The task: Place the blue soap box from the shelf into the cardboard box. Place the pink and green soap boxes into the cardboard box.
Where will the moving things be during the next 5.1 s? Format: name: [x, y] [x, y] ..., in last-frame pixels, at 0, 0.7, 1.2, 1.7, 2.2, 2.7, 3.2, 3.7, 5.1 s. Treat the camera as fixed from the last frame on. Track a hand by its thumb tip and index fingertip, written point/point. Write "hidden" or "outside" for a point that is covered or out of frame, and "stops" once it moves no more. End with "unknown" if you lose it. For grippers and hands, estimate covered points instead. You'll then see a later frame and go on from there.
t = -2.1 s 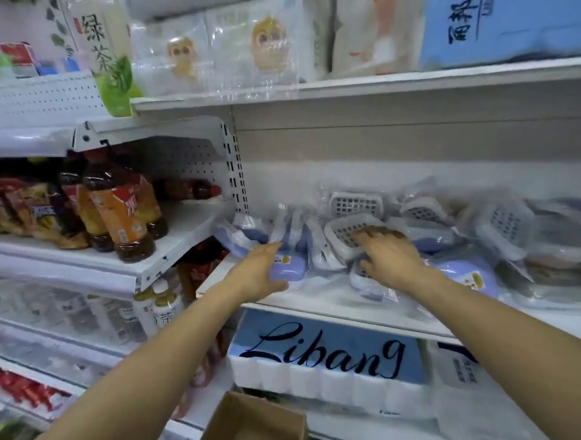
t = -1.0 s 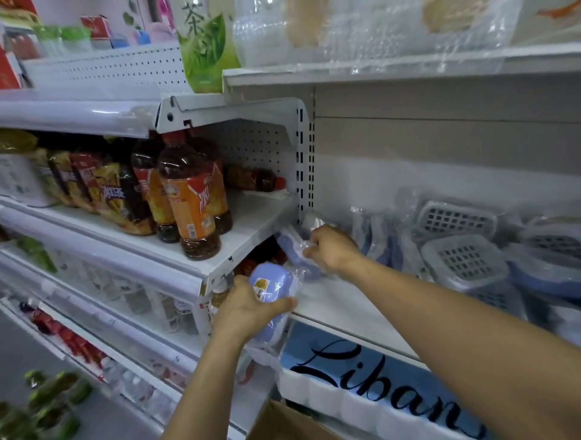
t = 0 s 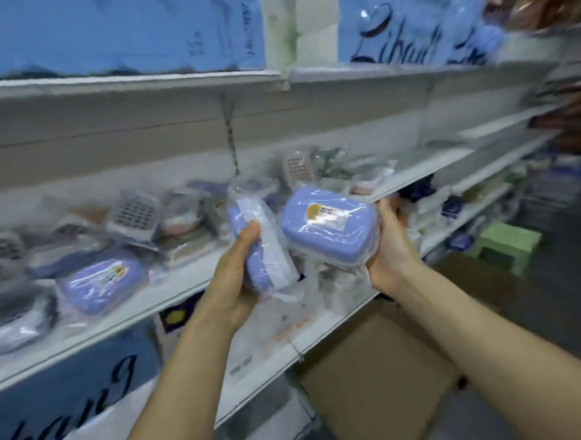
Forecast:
blue soap box: [261, 243] [460, 237] [458, 251] [447, 289] [424, 315] [434, 292] [482, 233] hidden hidden
blue soap box: [329, 225] [489, 234] [487, 248] [460, 276] [440, 308] [448, 286] [491, 229] hidden hidden
pink soap box: [298, 170] [298, 170] [298, 170] [298, 170] [298, 170] [298, 170] [298, 170] [298, 170] [303, 156]
green soap box: hidden [354, 167] [354, 167] [354, 167] [354, 167] [354, 167] [354, 167] [354, 167] [353, 153]
left hand: [262, 228]/[276, 222] [453, 222]/[461, 233] [459, 235]/[447, 256] [446, 276]/[429, 293] [431, 310]/[412, 317] [440, 288]/[427, 291] [458, 218]/[437, 214] [437, 194]/[421, 177] [312, 158]/[304, 161]
right hand: [373, 200]/[339, 208] [511, 229]/[500, 225] [498, 241]/[500, 243] [466, 269]/[463, 271] [449, 304]/[444, 303] [452, 281]/[445, 280] [459, 214]/[446, 207] [446, 183]/[432, 172] [371, 147]/[370, 145]

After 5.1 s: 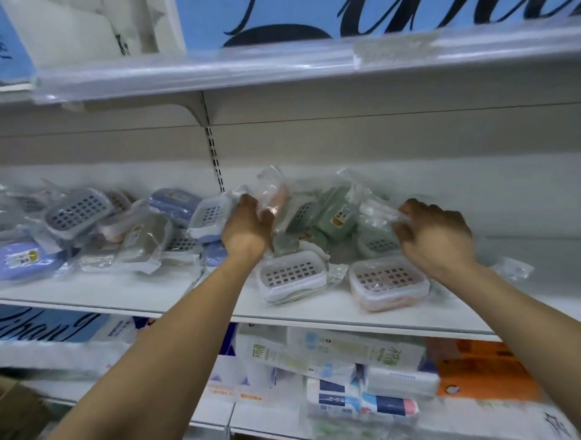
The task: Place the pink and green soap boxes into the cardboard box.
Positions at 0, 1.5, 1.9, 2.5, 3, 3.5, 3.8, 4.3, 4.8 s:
pink soap box: [271, 197] outside outside outside hidden hidden hidden hidden hidden
green soap box: [381, 216] outside outside outside outside outside outside outside outside
left hand: [264, 207]/[254, 206] outside outside outside outside outside outside outside outside
right hand: [401, 220]/[408, 214] outside outside outside outside outside outside outside outside

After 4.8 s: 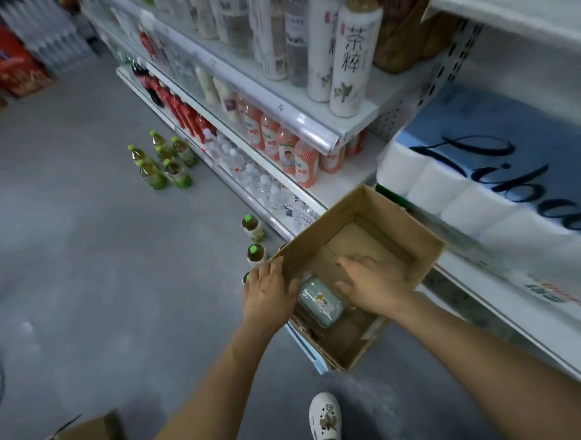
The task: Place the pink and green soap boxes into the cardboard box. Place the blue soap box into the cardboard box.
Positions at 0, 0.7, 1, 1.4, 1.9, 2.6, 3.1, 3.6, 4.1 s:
left hand: [297, 275]/[280, 253] outside outside outside outside outside unknown
right hand: [333, 279]/[335, 257] outside outside outside outside unknown

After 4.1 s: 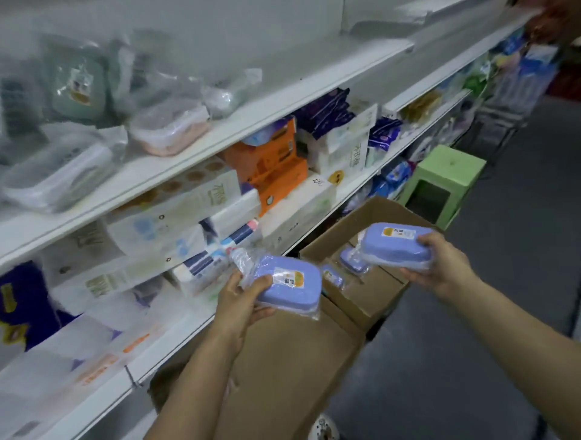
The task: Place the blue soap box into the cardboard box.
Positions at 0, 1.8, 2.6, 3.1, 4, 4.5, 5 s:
blue soap box: [287, 283] [353, 274] [351, 267] stops
blue soap box: [398, 245] [375, 230] hidden hidden hidden hidden hidden
left hand: [271, 278]/[265, 269] [351, 240]/[339, 236] [359, 240]/[315, 220] [147, 419]/outside unknown
right hand: [414, 239]/[417, 240] [377, 236]/[379, 237] [379, 215]/[363, 180] [247, 253]/[207, 203] outside outside unknown

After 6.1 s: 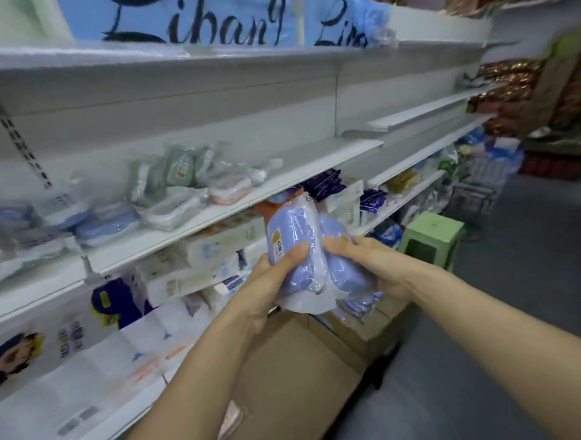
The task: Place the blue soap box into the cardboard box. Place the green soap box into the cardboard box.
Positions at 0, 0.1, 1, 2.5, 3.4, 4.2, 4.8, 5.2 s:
blue soap box: [295, 249] [327, 242] [359, 255] [353, 271] [372, 241] hidden hidden hidden
blue soap box: [345, 259] [373, 257] [399, 244] [364, 269] [388, 229] hidden hidden hidden
green soap box: [209, 163] [209, 163] [209, 163] [209, 163] [209, 163] [209, 163] [214, 160] [235, 137]
green soap box: [257, 173] [257, 173] [257, 173] [257, 173] [257, 173] [258, 172] [264, 161] [260, 133]
left hand: [311, 249]/[313, 246] [346, 243]/[340, 238] [368, 249]/[354, 263] [347, 276]/[332, 275] [298, 214]/[279, 201] [245, 170]/[228, 162] [226, 166]/[224, 170] [222, 137]/[230, 136]
right hand: [317, 245]/[322, 246] [351, 243]/[357, 243] [390, 238]/[397, 236] [363, 268]/[357, 264] [311, 205]/[298, 199] [272, 173]/[257, 161] [271, 153]/[272, 152] [271, 124]/[274, 128]

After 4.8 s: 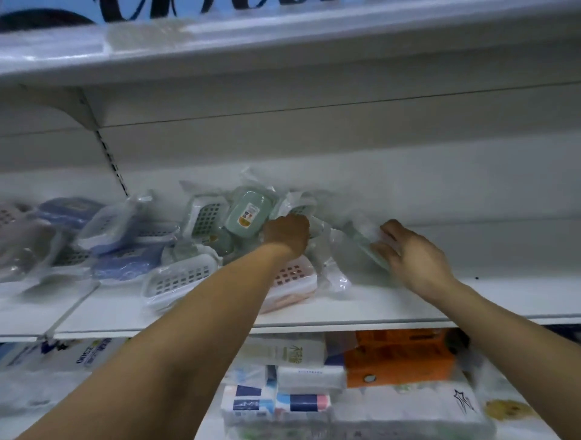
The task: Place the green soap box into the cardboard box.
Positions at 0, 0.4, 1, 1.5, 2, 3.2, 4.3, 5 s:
green soap box: [296, 211] [320, 193] outside outside outside outside outside hidden
green soap box: [372, 241] [368, 198] outside outside outside outside outside hidden
left hand: [299, 231]/[297, 234] [290, 191]/[299, 194] outside outside outside outside outside outside
right hand: [378, 240]/[385, 238] [386, 193]/[393, 201] [26, 276]/[17, 290] outside outside outside outside outside

